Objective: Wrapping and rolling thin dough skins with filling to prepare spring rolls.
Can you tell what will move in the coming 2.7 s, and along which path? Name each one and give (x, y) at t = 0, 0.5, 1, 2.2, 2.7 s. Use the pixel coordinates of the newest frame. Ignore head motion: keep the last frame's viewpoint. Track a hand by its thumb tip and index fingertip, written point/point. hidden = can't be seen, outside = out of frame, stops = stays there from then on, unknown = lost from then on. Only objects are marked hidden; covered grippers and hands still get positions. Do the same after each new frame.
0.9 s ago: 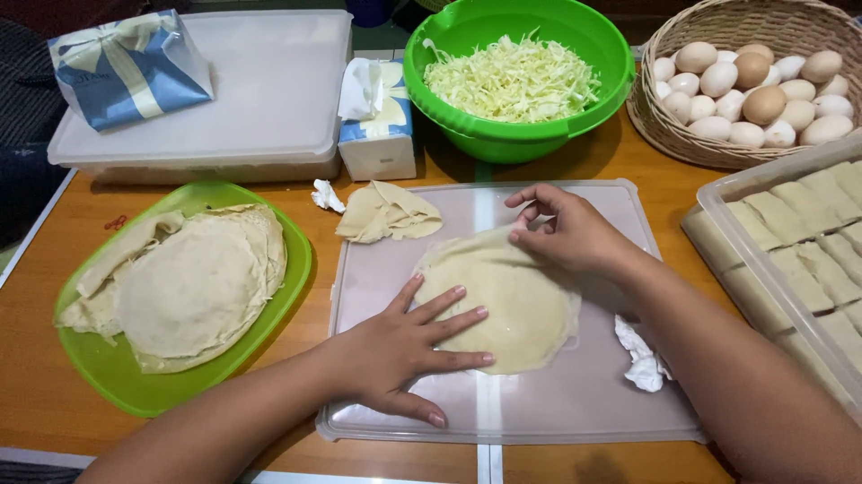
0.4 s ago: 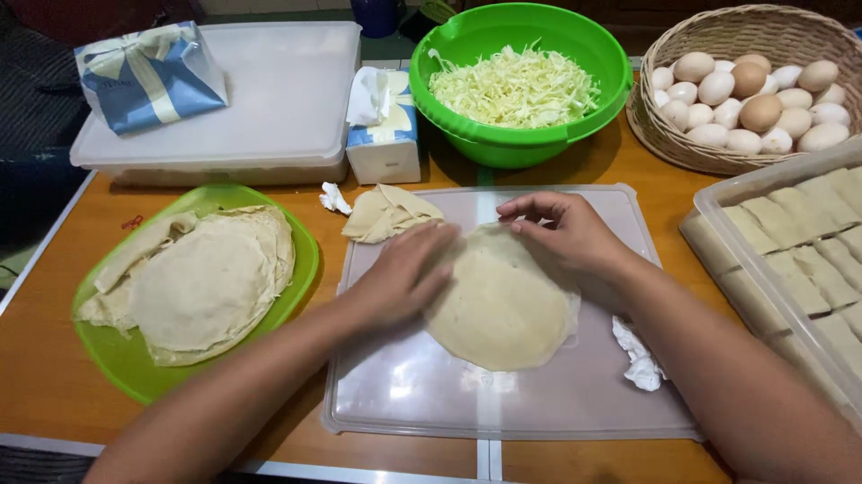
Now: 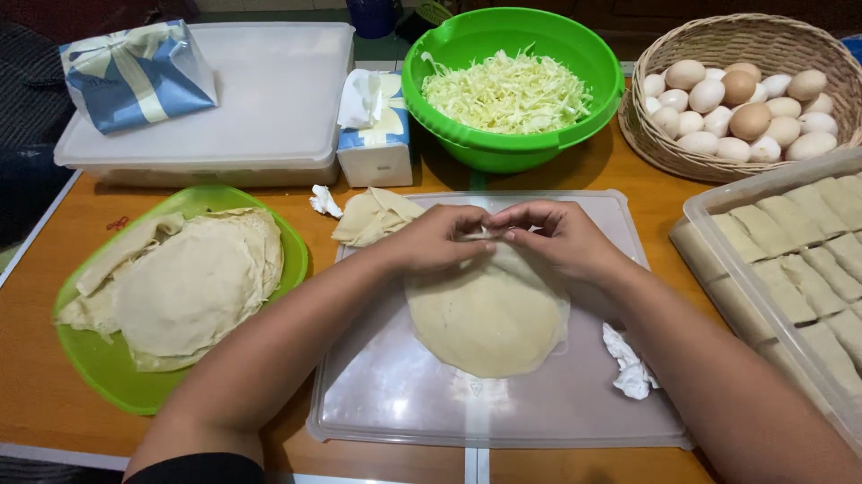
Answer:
left hand: (491, 248)/(501, 229) (469, 256)/(471, 248) (466, 243)/(465, 232) (381, 335)/(408, 316) (379, 331)/(375, 320)
right hand: (508, 234)/(493, 223) (508, 231)/(496, 223) (508, 235)/(497, 226) (452, 360)/(445, 341) (428, 370)/(416, 350)

